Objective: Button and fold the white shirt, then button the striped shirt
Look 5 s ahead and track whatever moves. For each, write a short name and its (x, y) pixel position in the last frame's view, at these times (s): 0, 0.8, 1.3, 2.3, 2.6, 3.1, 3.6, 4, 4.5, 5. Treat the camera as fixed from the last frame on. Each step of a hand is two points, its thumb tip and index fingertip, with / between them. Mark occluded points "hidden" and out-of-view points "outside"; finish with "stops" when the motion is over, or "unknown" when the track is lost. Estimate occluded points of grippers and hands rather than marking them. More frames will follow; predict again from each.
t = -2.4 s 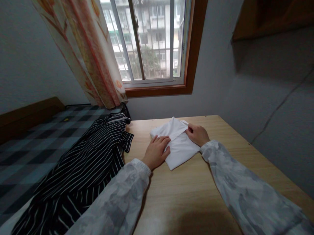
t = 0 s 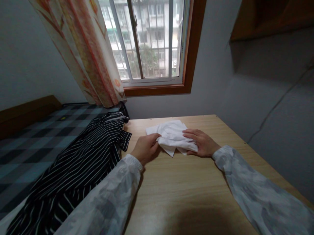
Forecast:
white collared shirt: (172, 136) (173, 144) (174, 144) (173, 146) stops
left hand: (159, 142)/(163, 140) (154, 126)/(155, 128) (155, 135)/(151, 139) (151, 139)/(149, 135) (164, 141)/(165, 131) (169, 148)/(165, 136) (167, 149)/(168, 137) (169, 151)/(172, 141) (166, 133)/(163, 123) (169, 142)/(171, 135)
right hand: (187, 153)/(182, 137) (185, 126)/(185, 128) (187, 133)/(187, 128) (189, 131)/(190, 132) (188, 131)/(186, 128) (178, 151)/(178, 137) (187, 143)/(187, 132) (177, 135)/(176, 124) (175, 137)/(173, 135) (176, 136)/(176, 136)

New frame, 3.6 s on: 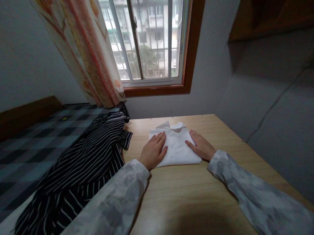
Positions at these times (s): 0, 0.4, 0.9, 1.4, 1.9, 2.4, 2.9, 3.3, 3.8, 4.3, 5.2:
left hand: (167, 148)/(168, 137) (169, 150)/(172, 140) (166, 133)/(163, 123) (168, 141)/(171, 134) (168, 141)/(171, 136) (159, 134)/(160, 136) (154, 132)/(151, 129) (155, 134)/(153, 129) (155, 134)/(153, 129) (152, 130)/(150, 130) (151, 133)/(150, 130)
right hand: (186, 142)/(187, 131) (177, 134)/(175, 124) (175, 136)/(173, 135) (175, 136)/(176, 136) (174, 136)/(171, 131) (165, 131)/(167, 132) (166, 127)/(165, 129) (173, 129)/(173, 126) (184, 129)/(179, 127) (183, 127)/(184, 125) (189, 136)/(190, 136)

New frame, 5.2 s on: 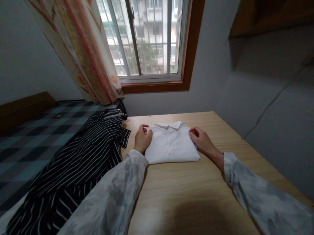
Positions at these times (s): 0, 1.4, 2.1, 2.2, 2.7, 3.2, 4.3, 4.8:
white collared shirt: (170, 144) (171, 141) (172, 134) (173, 131) (177, 126) (180, 126) stops
left hand: (150, 130)/(149, 127) (150, 129)/(147, 127) (170, 147)/(168, 138) (171, 151)/(170, 141) (164, 135)/(156, 137) (165, 136)/(160, 138) (159, 132)/(158, 136) (158, 131)/(157, 134)
right hand: (189, 133)/(189, 133) (191, 138)/(189, 132) (189, 142)/(181, 134) (191, 140)/(184, 132) (191, 138)/(187, 132) stops

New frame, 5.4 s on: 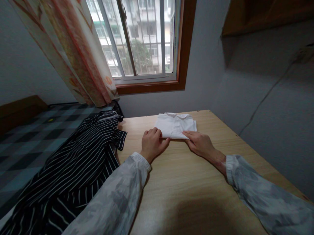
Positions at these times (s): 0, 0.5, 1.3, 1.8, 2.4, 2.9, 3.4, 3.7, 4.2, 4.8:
left hand: (170, 139)/(163, 139) (164, 138)/(161, 137) (164, 140)/(162, 142) (165, 141)/(162, 140) (171, 138)/(168, 140) (175, 140)/(172, 135) (174, 139)/(173, 142) (175, 141)/(177, 135) (162, 132)/(159, 132) (161, 132)/(158, 132)
right hand: (186, 139)/(182, 133) (184, 142)/(179, 136) (187, 141)/(182, 135) (188, 140)/(183, 134) (184, 141)/(178, 136) (183, 142)/(177, 137) (184, 141)/(178, 137) (186, 141)/(179, 135) (178, 142)/(175, 138) (177, 137)/(178, 137)

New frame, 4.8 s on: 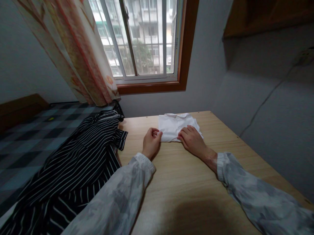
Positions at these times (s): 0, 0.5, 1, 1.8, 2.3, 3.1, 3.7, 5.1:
white collared shirt: (178, 127) (177, 127) (176, 125) (175, 125) (174, 125) (172, 131) (174, 133) (175, 139)
left hand: (162, 132)/(159, 132) (161, 130)/(157, 131) (163, 131)/(158, 131) (163, 132)/(159, 132) (162, 132)/(158, 131) (151, 132)/(151, 130) (171, 143)/(172, 134) (156, 132)/(156, 138)
right hand: (178, 137)/(178, 138) (176, 141)/(175, 142) (177, 138)/(176, 140) (179, 138)/(178, 139) (180, 138)/(179, 140) (179, 146)/(175, 143) (179, 143)/(177, 130) (189, 127)/(192, 130)

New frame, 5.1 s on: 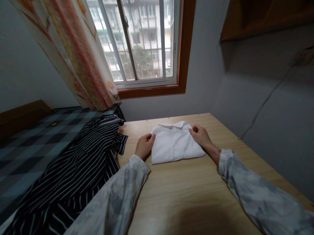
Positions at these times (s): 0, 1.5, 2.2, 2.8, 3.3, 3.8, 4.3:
left hand: (156, 135)/(156, 141) (163, 145)/(163, 135) (173, 147)/(173, 136) (161, 145)/(161, 137) (159, 145)/(161, 137) (165, 158)/(169, 142) (164, 152)/(163, 152)
right hand: (189, 129)/(192, 132) (180, 144)/(174, 131) (173, 146)/(170, 134) (190, 142)/(187, 133) (181, 164)/(174, 145) (185, 158)/(180, 141) (188, 149)/(183, 143)

